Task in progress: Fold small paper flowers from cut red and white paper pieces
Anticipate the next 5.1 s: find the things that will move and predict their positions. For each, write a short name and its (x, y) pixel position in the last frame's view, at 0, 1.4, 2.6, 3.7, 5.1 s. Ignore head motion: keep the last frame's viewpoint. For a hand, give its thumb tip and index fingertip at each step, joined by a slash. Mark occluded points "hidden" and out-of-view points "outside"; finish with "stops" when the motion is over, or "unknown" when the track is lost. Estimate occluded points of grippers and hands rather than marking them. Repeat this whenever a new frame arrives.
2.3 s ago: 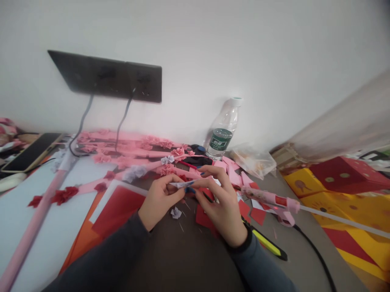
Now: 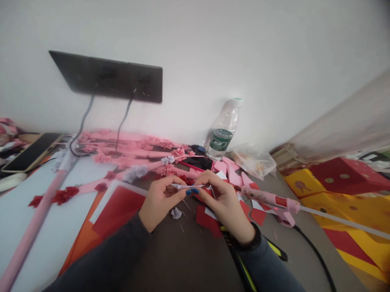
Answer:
small folded white paper: (186, 187) (186, 187) (184, 194) (186, 189) (193, 191)
left hand: (190, 189)/(187, 190) (189, 186)/(189, 181) (192, 198)/(183, 191) (195, 192)/(184, 188) (190, 191)/(190, 194)

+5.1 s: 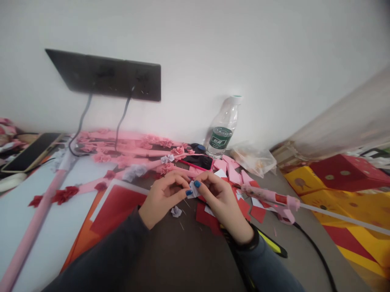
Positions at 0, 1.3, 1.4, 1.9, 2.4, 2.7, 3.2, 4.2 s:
left hand: (190, 189)/(190, 192) (200, 196)/(194, 193) (199, 195)/(192, 198) (203, 196)/(188, 204) (201, 198)/(195, 202) (201, 196)/(199, 199) (195, 188)/(198, 188) (197, 189)/(198, 186)
right hand: (194, 180)/(196, 187) (198, 180)/(199, 190) (197, 181)/(198, 191) (193, 185)/(197, 195) (190, 187)/(197, 195) (191, 184)/(194, 190) (193, 183)/(188, 183) (198, 182)/(191, 184)

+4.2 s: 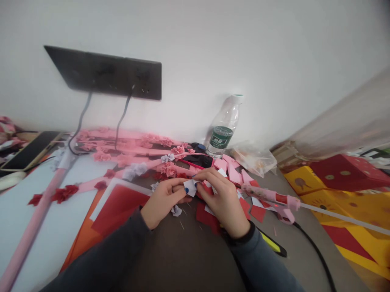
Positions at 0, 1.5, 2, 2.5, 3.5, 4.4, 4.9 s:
left hand: (197, 188)/(198, 185) (192, 186)/(186, 188) (193, 187)/(186, 189) (196, 186)/(188, 182) (187, 182)/(188, 184) (185, 183)/(193, 176) (185, 186)/(194, 175)
right hand: (198, 182)/(191, 183) (192, 184)/(192, 190) (190, 186)/(191, 189) (195, 179)/(196, 186) (191, 184)/(192, 190) (190, 186)/(197, 193) (192, 186)/(199, 192)

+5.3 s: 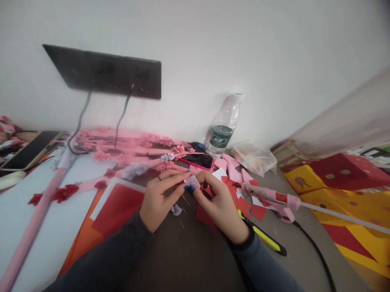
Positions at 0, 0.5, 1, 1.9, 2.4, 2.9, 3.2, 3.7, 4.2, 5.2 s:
left hand: (184, 183)/(194, 174) (180, 186)/(189, 173) (180, 185)/(186, 179) (182, 175)/(187, 183) (189, 179)/(184, 187) (189, 179)/(180, 187) (187, 178)/(179, 188) (190, 181)/(185, 188) (190, 183)/(181, 192) (194, 185)/(188, 189)
right hand: (192, 185)/(198, 192) (191, 187)/(191, 191) (189, 189)/(190, 193) (189, 186)/(191, 193) (187, 188)/(189, 193) (190, 183)/(191, 195) (190, 183)/(193, 195) (191, 181)/(195, 194) stops

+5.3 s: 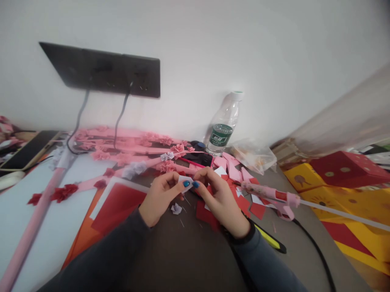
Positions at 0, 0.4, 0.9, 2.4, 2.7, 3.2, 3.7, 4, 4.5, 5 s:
left hand: (192, 181)/(184, 189) (188, 177)/(189, 184) (190, 179)/(191, 178) (188, 184)/(187, 186) (188, 183)/(187, 184) (187, 183)/(181, 173) (189, 183)/(185, 174) (186, 183)/(184, 179) (186, 184)/(189, 185) (189, 185)/(189, 182)

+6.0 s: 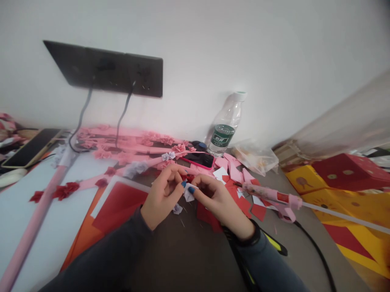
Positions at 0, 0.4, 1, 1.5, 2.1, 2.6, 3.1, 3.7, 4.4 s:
small folded white paper: (189, 192) (191, 189) (191, 184) (190, 182) (187, 185) (188, 186) (190, 183) stops
left hand: (185, 183)/(187, 177) (185, 181)/(184, 172) (188, 179)/(186, 174) (191, 189)/(188, 184) (195, 189)/(188, 187) (194, 190)/(190, 189) (197, 187)/(193, 185) (193, 180)/(194, 184) (192, 181)/(192, 183)
right hand: (188, 185)/(193, 193) (190, 183)/(195, 190) (192, 181)/(194, 186) (193, 179)/(195, 185) (194, 182)/(195, 185) (195, 182)/(195, 188) (197, 182)/(197, 186) (196, 185)/(191, 188) (196, 181)/(198, 181)

